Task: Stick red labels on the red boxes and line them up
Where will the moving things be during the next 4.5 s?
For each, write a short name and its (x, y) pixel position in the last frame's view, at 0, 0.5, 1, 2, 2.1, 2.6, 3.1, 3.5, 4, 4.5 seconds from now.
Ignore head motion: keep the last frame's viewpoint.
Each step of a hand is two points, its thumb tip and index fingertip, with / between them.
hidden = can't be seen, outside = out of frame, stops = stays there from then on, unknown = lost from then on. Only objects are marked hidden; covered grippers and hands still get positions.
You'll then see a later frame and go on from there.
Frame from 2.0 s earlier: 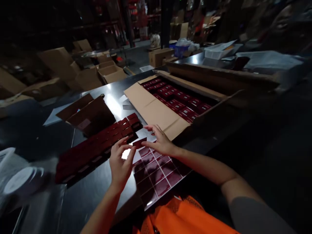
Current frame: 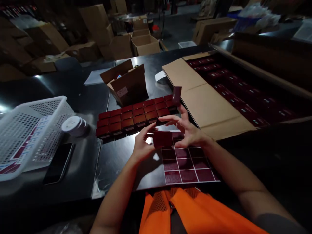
small red box: (163, 139) (164, 137) (161, 135) (159, 145) (159, 145) (159, 144) (159, 144) (161, 143) (161, 134) (161, 133)
sheet of red labels: (186, 159) (186, 159) (186, 159) (186, 159) (186, 159) (186, 159) (186, 159) (186, 159) (187, 165) (183, 166)
red label: (177, 95) (182, 109) (186, 98) (160, 145) (160, 145) (161, 144) (161, 144) (162, 145) hidden hidden
left hand: (163, 144)/(155, 123) (164, 142)/(153, 122) (162, 140)/(155, 130) (165, 148)/(161, 136) (165, 148)/(161, 136) (164, 147)/(161, 135) (166, 148)/(162, 136) (164, 146)/(161, 136) (159, 137)/(155, 130) (162, 134)/(154, 128)
right hand: (172, 149)/(166, 112) (168, 141)/(181, 113) (182, 123)/(189, 104) (163, 143)/(168, 143) (163, 142)/(168, 143) (163, 141)/(169, 143) (163, 140)/(169, 144) (162, 140)/(172, 141) (180, 149)/(179, 139) (173, 146)/(173, 136)

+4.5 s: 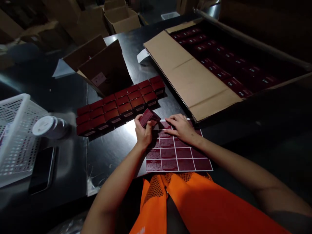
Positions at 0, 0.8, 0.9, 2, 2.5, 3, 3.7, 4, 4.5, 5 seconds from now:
small red box: (149, 119) (146, 118) (146, 118) (147, 119) (152, 130) (154, 145) (151, 133) (158, 131) stops
red label: (165, 125) hidden hidden (178, 101) (185, 109) (161, 114) (189, 87) (160, 105) (157, 131) (158, 131)
left hand: (150, 120)/(142, 115) (143, 115)/(140, 114) (144, 115)/(140, 114) (151, 122)/(141, 115) (158, 138)/(148, 120) (153, 160)/(153, 135) (153, 140)/(150, 117) (161, 139)/(156, 121) (160, 135)/(158, 123) (158, 135)/(158, 123)
right hand: (165, 130)/(164, 120) (159, 127)/(158, 125) (159, 126)/(156, 122) (180, 103)/(185, 83) (186, 110)/(188, 107) (162, 115)/(170, 91) (158, 143)/(167, 109) (164, 138)/(168, 107) (160, 127)/(168, 129) (160, 127)/(168, 131)

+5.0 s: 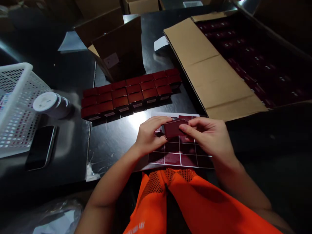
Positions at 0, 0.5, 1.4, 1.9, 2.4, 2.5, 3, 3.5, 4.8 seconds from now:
small red box: (174, 128) (173, 129) (173, 128) (174, 129) (185, 107) (187, 97) (178, 90) stops
sheet of red labels: (179, 143) (179, 143) (179, 143) (179, 143) (179, 143) (179, 143) (178, 140) (169, 145) (169, 145)
red label: (185, 118) (185, 118) (185, 118) (185, 118) (185, 118) (185, 118) (185, 118) (185, 118) (179, 125)
left hand: (172, 133)/(174, 120) (172, 133)/(175, 120) (172, 132)/(175, 121) (173, 135)/(176, 122) (171, 129)/(164, 110) (169, 131)/(168, 115) (167, 139)/(166, 126) (168, 131)/(170, 118) (164, 122)/(167, 121)
right hand: (179, 125)/(184, 130) (179, 126)/(184, 131) (179, 124)/(183, 130) (181, 124)/(198, 129) (186, 112)/(184, 99) (188, 102)/(187, 92) (180, 102)/(183, 83) (175, 122)/(172, 117) (174, 124)/(170, 121)

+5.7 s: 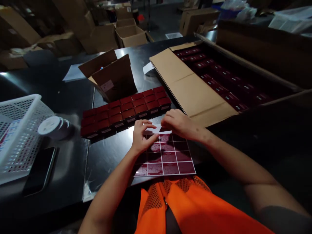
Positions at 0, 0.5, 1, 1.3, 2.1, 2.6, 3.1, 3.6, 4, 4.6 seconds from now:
small red box: hidden hidden hidden hidden (156, 119) (152, 131) (151, 134) (155, 138) stops
red label: (165, 128) (172, 119) (232, 59) (231, 57) (153, 93) (177, 103) (163, 121) (159, 114) (145, 137) (144, 138)
left hand: (157, 132)/(155, 128) (151, 127)/(150, 126) (158, 132)/(157, 127) (159, 133)/(160, 128) (155, 136)/(143, 116) (152, 137)/(150, 126) (160, 138)/(143, 115) (163, 145)/(155, 129) (161, 140)/(155, 130) (163, 142)/(157, 132)
right hand: (162, 125)/(162, 127) (166, 120)/(167, 121) (223, 84)/(226, 69) (225, 88)/(232, 64) (163, 114)/(167, 101) (183, 115)/(192, 109) (179, 123)/(184, 122) (168, 130)/(178, 118) (166, 136)/(171, 139) (164, 138)/(169, 141)

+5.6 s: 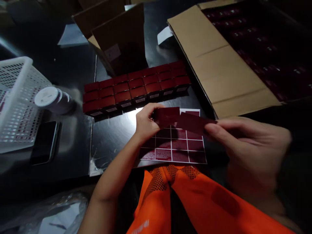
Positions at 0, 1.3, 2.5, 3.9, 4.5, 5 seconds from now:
small red box: (166, 116) (175, 124) (171, 113) (165, 108) stops
sheet of red labels: (171, 136) (171, 136) (160, 139) stops
red label: (193, 114) (193, 114) (193, 114) (193, 114) (193, 114) (186, 126)
left hand: (171, 118)/(165, 109) (182, 130)/(176, 116) (172, 114)/(165, 109) (163, 104)/(160, 103) (165, 105)/(160, 105) (166, 106)/(161, 106)

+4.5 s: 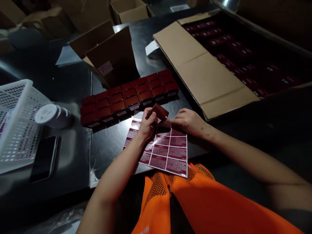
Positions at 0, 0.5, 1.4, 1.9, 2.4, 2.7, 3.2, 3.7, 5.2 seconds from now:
small red box: (158, 114) (158, 114) (159, 115) (160, 115) (159, 114) (160, 114) (155, 141) (157, 144) (171, 127)
red label: (179, 128) (178, 128) (178, 126) (178, 123) (179, 123) (195, 125) (181, 108) (172, 107) (196, 115)
left hand: (156, 111)/(153, 111) (157, 112)/(154, 112) (157, 112)/(153, 112) (158, 113)/(154, 112) (159, 112)/(154, 112) (158, 112)/(155, 111) (146, 141)/(157, 130) (147, 152)/(160, 133) (167, 132)/(170, 120)
right hand: (173, 121)/(169, 124) (173, 121)/(172, 125) (173, 123)/(171, 124) (174, 120)/(172, 124) (174, 121)/(174, 125) (199, 121)/(201, 122) (186, 113)/(193, 107) (187, 115)/(184, 111) (201, 122)/(209, 117)

